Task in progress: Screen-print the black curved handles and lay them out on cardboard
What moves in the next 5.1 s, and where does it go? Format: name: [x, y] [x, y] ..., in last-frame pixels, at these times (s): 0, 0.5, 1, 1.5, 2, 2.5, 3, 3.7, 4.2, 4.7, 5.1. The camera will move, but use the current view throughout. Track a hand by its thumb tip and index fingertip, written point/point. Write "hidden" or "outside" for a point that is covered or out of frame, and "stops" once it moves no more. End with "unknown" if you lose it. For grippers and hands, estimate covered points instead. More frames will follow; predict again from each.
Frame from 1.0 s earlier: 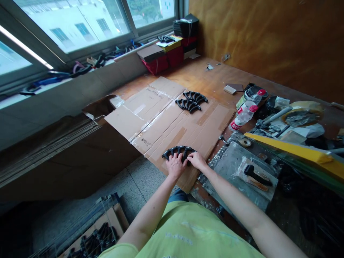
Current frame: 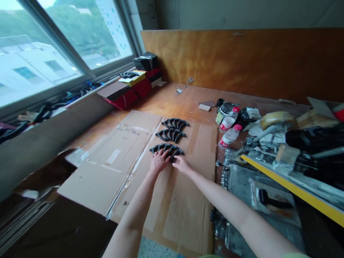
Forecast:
screen-printing frame with green mesh: [296, 183] [296, 183] [250, 203] [245, 205] [246, 205] [252, 211] [278, 172] [256, 161] [290, 167] [252, 206] [250, 208]
small wooden squeegee: [286, 158] [286, 158] [286, 158] [290, 182] [337, 239] outside outside outside outside outside outside
black curved handle: [274, 202] hidden hidden hidden hidden hidden [267, 196] hidden hidden [202, 220] [202, 220]
black curved handle: hidden hidden hidden hidden hidden hidden hidden [343, 232] [265, 196] hidden hidden
left hand: [170, 157]/[168, 151] [203, 172]/[200, 164] [269, 208]/[256, 195] [239, 208]/[228, 193] [240, 209]/[230, 195] [256, 218]/[237, 196] [283, 196]/[268, 185] unknown
right hand: [173, 165]/[173, 157] [256, 203]/[251, 188] [330, 203]/[312, 195] [273, 178]/[271, 174] [285, 213]/[281, 212] [281, 180]/[278, 164] [282, 207]/[277, 197] outside/[342, 222] [262, 193]/[252, 190] [323, 195]/[313, 180] [276, 195]/[272, 194]

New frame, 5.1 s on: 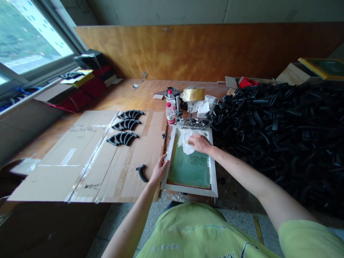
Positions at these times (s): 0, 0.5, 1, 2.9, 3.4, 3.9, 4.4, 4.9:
screen-printing frame with green mesh: [190, 161] [190, 161] [203, 127] [195, 135] [195, 135] [195, 135] [198, 130] [209, 128]
small wooden squeegee: [190, 142] [191, 145] [194, 115] stops
black curved handle: hidden hidden [195, 148] [163, 175] [168, 178] [172, 182] [180, 176] [188, 180]
crumpled white cloth: hidden hidden hidden hidden hidden [209, 104] [202, 127] [188, 168]
left hand: [169, 160]/[167, 155] [168, 160]/[167, 155] [159, 123]/[165, 122] [166, 168]/[169, 170] unknown
right hand: [191, 142]/[190, 143] [191, 147]/[190, 146] [210, 137]/[210, 135] [214, 117]/[211, 117] [199, 110]/[198, 109] [207, 105]/[206, 103] [231, 135]/[229, 134] [190, 164]/[191, 159]

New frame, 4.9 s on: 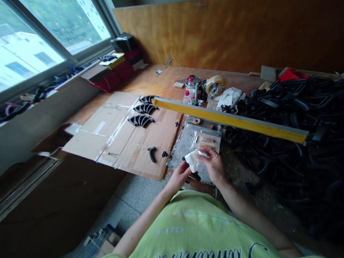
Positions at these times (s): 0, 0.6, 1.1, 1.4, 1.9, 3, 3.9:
black curved handle: [192, 171] [188, 164] [190, 162] [191, 161] [193, 165] [211, 173] [211, 141]
crumpled white cloth: [193, 158] [193, 155] [192, 153] [196, 149] [197, 156] hidden hidden
left hand: [194, 167]/[195, 165] [197, 170]/[193, 167] [199, 168]/[195, 165] [199, 168]/[196, 166] [198, 168]/[195, 166] [226, 166]/[222, 171] [186, 154]/[187, 153]
right hand: [197, 155]/[199, 151] [192, 152]/[193, 155] [192, 155]/[192, 151] [195, 153]/[194, 151] [196, 157]/[199, 154] unknown

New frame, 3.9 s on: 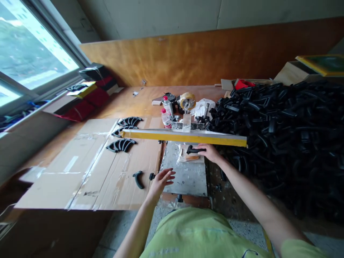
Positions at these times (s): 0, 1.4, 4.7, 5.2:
screen-printing frame with green mesh: [184, 136] [182, 167] hidden [183, 167]
small wooden squeegee: [187, 121] [188, 136] [179, 134] [173, 154]
black curved handle: [196, 150] hidden [126, 187] [126, 187]
left hand: [172, 171]/[173, 170] [162, 169]/[163, 163] unknown
right hand: [200, 151]/[197, 148] [191, 137]/[192, 136] [191, 135]/[189, 128] [189, 152]/[187, 153]

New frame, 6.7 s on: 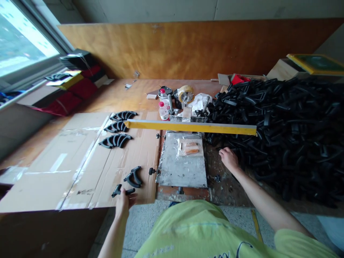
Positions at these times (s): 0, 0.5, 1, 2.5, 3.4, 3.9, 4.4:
screen-printing frame with green mesh: [191, 127] [191, 127] [186, 157] [195, 133] [190, 124] [190, 124] [185, 158]
black curved handle: [123, 191] [127, 184] stops
black curved handle: hidden [190, 147] hidden [187, 148] [140, 178] [121, 191] [121, 191]
black curved handle: hidden hidden hidden hidden [233, 152] [186, 147] hidden
left hand: [129, 185]/[136, 189] [141, 150]/[143, 156] [150, 147]/[159, 145] [144, 127]/[155, 127] unknown
right hand: [219, 153]/[217, 153] [195, 148]/[190, 146] unknown

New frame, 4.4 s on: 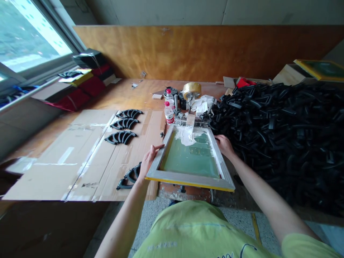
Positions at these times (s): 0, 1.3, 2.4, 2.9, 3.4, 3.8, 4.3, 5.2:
screen-printing frame with green mesh: [190, 156] [205, 126] stops
crumpled white cloth: hidden hidden [217, 125] [185, 145] [185, 143] [185, 141] [184, 141] [190, 144]

